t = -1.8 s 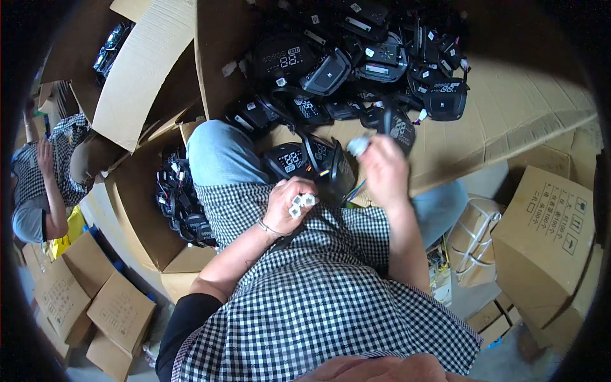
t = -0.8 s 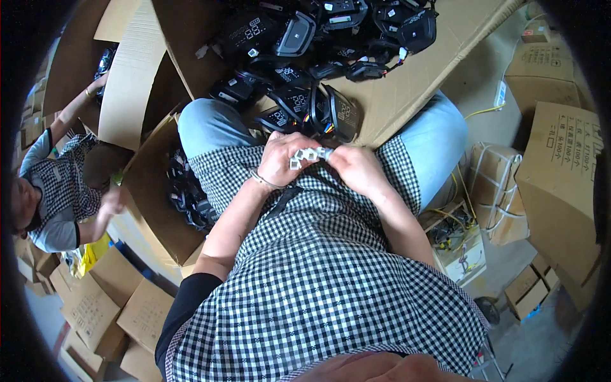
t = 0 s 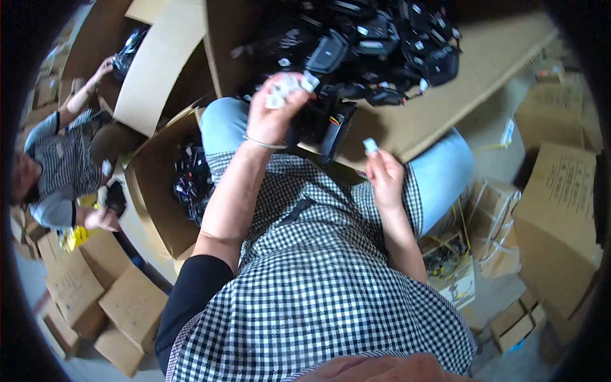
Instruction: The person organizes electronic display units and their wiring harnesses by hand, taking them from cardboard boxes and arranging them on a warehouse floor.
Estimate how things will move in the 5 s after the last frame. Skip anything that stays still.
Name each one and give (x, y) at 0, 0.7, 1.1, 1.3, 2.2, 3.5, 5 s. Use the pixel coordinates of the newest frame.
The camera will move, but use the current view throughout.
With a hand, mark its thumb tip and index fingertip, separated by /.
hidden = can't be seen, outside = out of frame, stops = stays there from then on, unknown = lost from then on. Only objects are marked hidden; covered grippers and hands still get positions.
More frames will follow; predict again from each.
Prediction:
large cardboard box of display units: (363, 53) (363, 53) outside outside (370, 20) (392, 1) (392, 1)
test cable with white plug: (370, 146) (406, 141) (494, 107) (469, 87) (477, 83) (333, 122) (341, 171)
bunch of black wired display units: (320, 124) (187, 177) hidden hidden hidden hidden hidden
bunch of black wired display units: hidden hidden hidden hidden hidden (325, 112) (328, 148)
left hand: (296, 99)/(293, 84) (190, 185)/(186, 187) (212, 56)/(195, 45) (232, 25)/(228, 26) (223, 27)/(217, 24) (292, 127)/(296, 115) (332, 182)/(328, 168)
right hand: (369, 154)/(361, 158) (408, 153)/(404, 147) (483, 97)/(527, 97) (472, 96)/(507, 86) (481, 88)/(509, 81) (338, 130)/(337, 123) (347, 172)/(344, 180)

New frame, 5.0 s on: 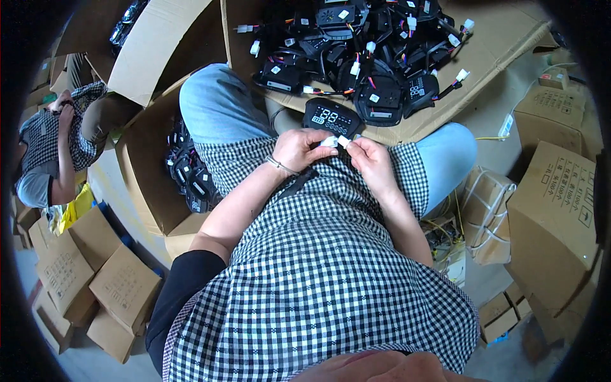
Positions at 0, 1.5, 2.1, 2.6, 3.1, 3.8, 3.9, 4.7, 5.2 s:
test cable with white plug: (344, 141) (360, 74) (360, 111) (359, 151) (345, 150) (409, 67) (421, 75) (356, 141) (348, 141)
bunch of black wired display units: (331, 118) (332, 121) (331, 119) (332, 117) (328, 114) (335, 113) (332, 113) (345, 114) (333, 117)
left hand: (334, 152)/(331, 139) (322, 146)/(318, 143) (342, 162)/(353, 145) (339, 151)/(332, 141) (332, 152)/(330, 147) (330, 145)/(328, 139) (326, 141)/(321, 138) (342, 149)/(342, 141) (332, 163)/(330, 151)
right hand: (350, 143)/(347, 151) (355, 80)/(358, 81) (333, 161)/(334, 157) (362, 154)/(359, 159) (350, 148)/(348, 158) (415, 74)/(414, 75) (416, 86)/(414, 83) (364, 149)/(366, 150) (361, 138)/(361, 137)

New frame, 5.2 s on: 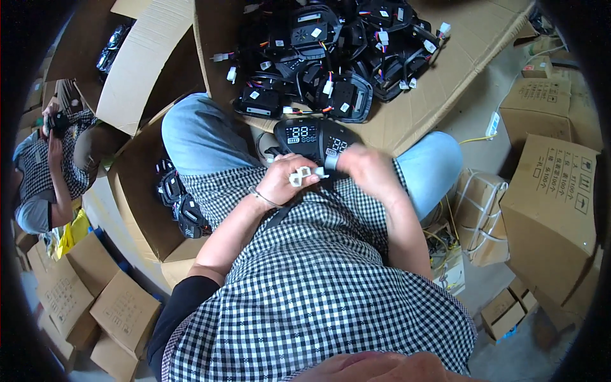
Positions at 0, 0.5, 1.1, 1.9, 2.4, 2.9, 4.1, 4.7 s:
test cable with white plug: (331, 162) (330, 122) (311, 153) (334, 167) (325, 166) (323, 170) (324, 154) (359, 165)
bunch of black wired display units: (315, 139) (225, 188) (195, 201) hidden hidden hidden hidden hidden
bunch of black wired display units: hidden hidden (323, 124) (308, 129) (307, 132) (307, 132) (328, 130) (323, 128)
left hand: (317, 186)/(314, 174) (139, 203)/(148, 184) (203, 195)/(193, 183) (319, 164)/(311, 155) (313, 165)/(309, 161) (315, 173)/(310, 167) (320, 165)/(323, 143) (320, 165)/(322, 157)
right hand: (344, 159)/(345, 158) (338, 122)/(337, 120) (313, 159)/(314, 153) (333, 176)/(329, 179) (333, 168)/(333, 176) (329, 173)/(331, 180) (324, 172)/(321, 157) (355, 175)/(354, 177)

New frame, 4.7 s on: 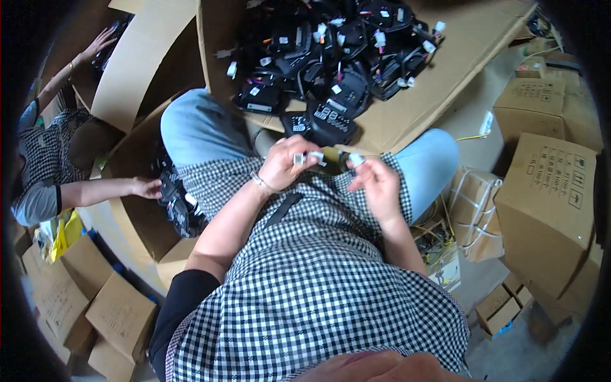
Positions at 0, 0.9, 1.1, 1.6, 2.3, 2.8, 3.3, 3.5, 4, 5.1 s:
test cable with white plug: (356, 159) (358, 107) (335, 73) (335, 105) (335, 172) (335, 183) (331, 185) (327, 181) (334, 111) (336, 145)
bunch of black wired display units: (320, 124) (317, 130) (319, 128) (317, 135) (308, 139) (307, 142) (306, 143) (306, 142) (205, 131) hidden
left hand: (317, 160)/(319, 152) (317, 184)/(315, 172) (317, 184)/(317, 174) (322, 176)/(330, 150) (321, 177)/(323, 168) (318, 188)/(321, 181) (318, 190)/(320, 182) (314, 187)/(320, 178) (105, 187)/(112, 150) (315, 161)/(320, 143)
right hand: (352, 169)/(350, 171) (352, 127)/(349, 130) (335, 72)/(336, 78) (332, 163)/(332, 152) (339, 178)/(345, 182) (340, 187)/(344, 193) (337, 190)/(340, 196) (334, 184)/(337, 191) (338, 106)/(339, 104) (313, 162)/(310, 156)

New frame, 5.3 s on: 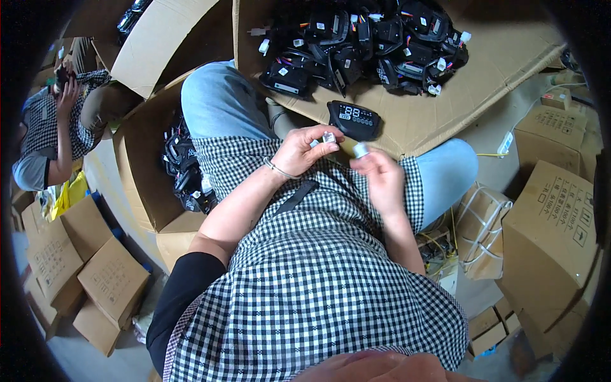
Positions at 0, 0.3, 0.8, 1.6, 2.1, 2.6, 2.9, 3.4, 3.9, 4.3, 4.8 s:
test cable with white plug: (360, 151) (345, 155) (349, 165) (359, 153) (365, 168) (369, 142) (353, 121) (351, 130) (375, 155) (349, 163) (340, 173)
bunch of black wired display units: (354, 119) (347, 120) (343, 122) (342, 117) (345, 116) (344, 114) (325, 124) (336, 125) (343, 127) (337, 127) (336, 129)
left hand: (339, 152)/(340, 138) (345, 168)/(342, 150) (344, 174)/(340, 159) (347, 160)/(360, 135) (345, 167)/(348, 160) (338, 159)/(336, 154) (317, 164)/(311, 153) (339, 159)/(345, 138) (341, 158)/(347, 146) (340, 166)/(342, 157) (339, 168)/(335, 169)
right hand: (361, 158)/(357, 159) (347, 162)/(352, 169) (360, 158)/(358, 165) (366, 161)/(369, 155) (371, 175)/(371, 176) (379, 144)/(378, 143) (367, 127)/(368, 124) (362, 136)/(360, 131) (374, 163)/(371, 161) (359, 166)/(362, 167) (353, 175)/(356, 177)

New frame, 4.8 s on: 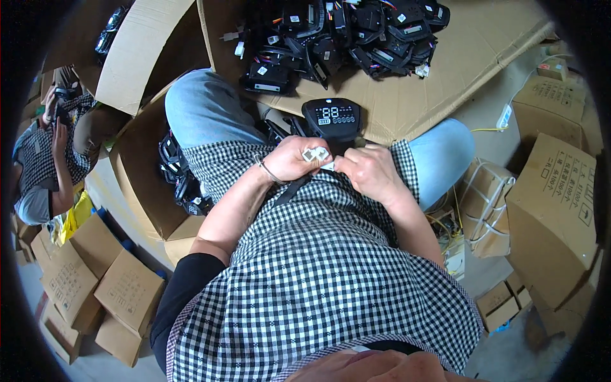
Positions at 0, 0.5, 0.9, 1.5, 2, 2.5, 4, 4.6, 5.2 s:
test cable with white plug: (329, 165) (309, 78) (318, 75) (429, 73) (369, 64) (333, 129) (415, 81) (373, 104) (348, 112)
bunch of black wired display units: (322, 120) (250, 143) (136, 169) (188, 170) (188, 170) hidden hidden hidden hidden
bunch of black wired display units: hidden hidden hidden (385, 81) (335, 111) (323, 103) (319, 109) (333, 108) (339, 96)
left hand: (328, 160)/(325, 161) (212, 174)/(222, 139) (150, 154)/(145, 154) (276, 111)/(279, 95) (308, 106)/(305, 92) (326, 136)/(324, 125) (326, 129)/(328, 129) (335, 149)/(340, 121) (330, 136)/(333, 124)
right hand: (343, 165)/(346, 167) (322, 80)/(321, 76) (328, 76)/(328, 73) (422, 86)/(417, 76) (375, 66)/(370, 65) (338, 136)/(337, 142) (415, 88)/(406, 83) (377, 108)/(370, 106) (353, 117)/(345, 123)

